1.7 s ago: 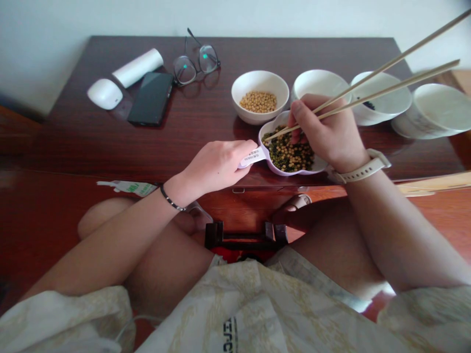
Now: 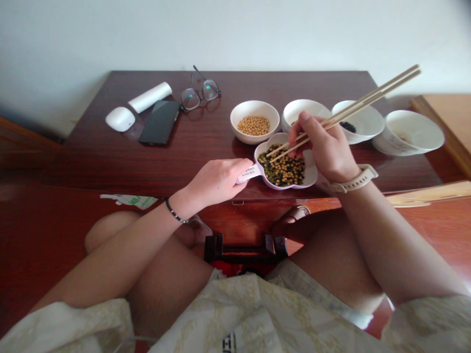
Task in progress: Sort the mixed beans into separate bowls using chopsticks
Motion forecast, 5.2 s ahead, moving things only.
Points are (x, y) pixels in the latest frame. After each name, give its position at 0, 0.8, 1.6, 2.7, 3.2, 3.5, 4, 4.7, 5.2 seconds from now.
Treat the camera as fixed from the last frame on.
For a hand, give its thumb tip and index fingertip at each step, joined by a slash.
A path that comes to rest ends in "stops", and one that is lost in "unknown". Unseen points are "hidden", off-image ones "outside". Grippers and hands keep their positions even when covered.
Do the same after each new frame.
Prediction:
pair of wooden chopsticks: (333, 121) (327, 120) (326, 122) (327, 122) (326, 122) (325, 121) (323, 123) (328, 121) (338, 115)
right hand: (299, 110)/(290, 143) (298, 112)/(287, 144) (298, 113)/(288, 145) (294, 115)/(290, 145) (296, 115)/(288, 145) (298, 113)/(290, 145) (291, 118)/(287, 147) (299, 108)/(292, 142) (310, 101)/(300, 137)

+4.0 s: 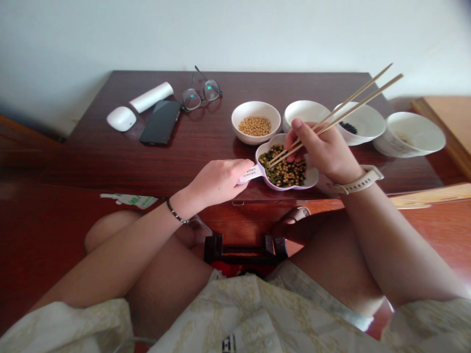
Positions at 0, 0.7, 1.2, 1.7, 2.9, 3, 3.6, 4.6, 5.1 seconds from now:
pair of wooden chopsticks: (325, 125) (330, 122) (339, 116) (343, 116) (344, 101) (347, 91) (324, 67) (356, 128) (354, 133)
right hand: (293, 119)/(288, 148) (301, 109)/(293, 143) (312, 103)/(302, 138) (325, 96)/(315, 129) (331, 76)/(316, 114) (327, 68)/(315, 106) (292, 62)/(282, 97) (351, 101)/(324, 138) (342, 107)/(326, 134)

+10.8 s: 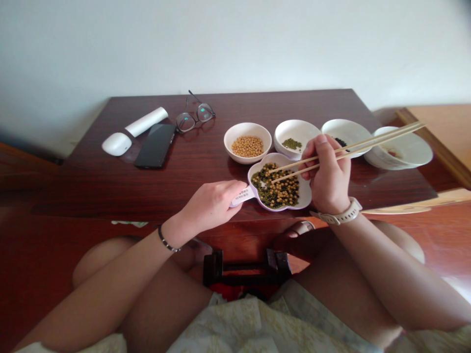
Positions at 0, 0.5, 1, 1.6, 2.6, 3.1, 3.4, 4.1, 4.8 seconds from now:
pair of wooden chopsticks: (340, 153) (339, 154) (338, 154) (336, 154) (330, 156) stops
right hand: (320, 133)/(310, 158) (319, 134)/(309, 159) (318, 134)/(309, 159) (308, 138)/(303, 162) (301, 142)/(296, 165) (299, 144)/(293, 167) (298, 144)/(292, 167) (296, 148)/(292, 168) (296, 154)/(286, 168)

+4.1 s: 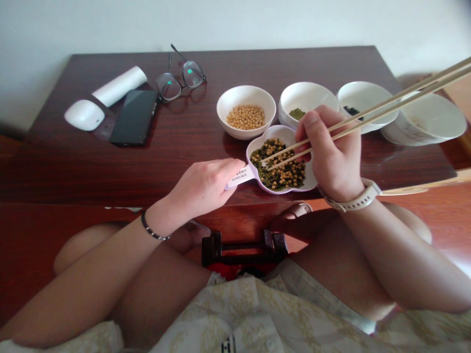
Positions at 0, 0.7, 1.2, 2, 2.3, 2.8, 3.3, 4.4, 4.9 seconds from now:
pair of wooden chopsticks: (352, 123) (351, 124) (350, 124) (347, 128) (348, 128) (347, 129) (347, 129) (344, 133) (345, 133)
right hand: (310, 112)/(299, 142) (308, 120)/(292, 142) (307, 119)/(293, 144) (292, 127)/(287, 151) (294, 126)/(287, 150) (291, 130)/(288, 150) stops

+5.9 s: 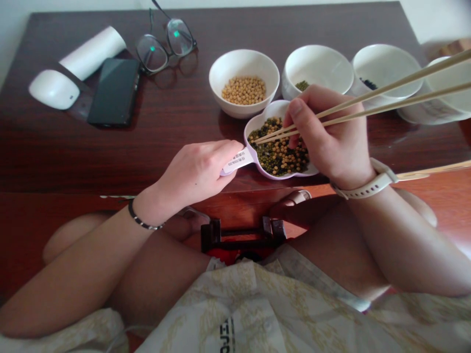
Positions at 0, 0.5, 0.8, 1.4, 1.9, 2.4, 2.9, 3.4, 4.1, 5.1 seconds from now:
pair of wooden chopsticks: (355, 108) (346, 112) (336, 117) (340, 119) (357, 117) (350, 119) (350, 120) (352, 119) (362, 116) (342, 121)
right hand: (291, 104)/(288, 130) (289, 102)/(286, 132) (288, 106)/(284, 129) (285, 110)/(282, 133) (283, 117)/(281, 135) stops

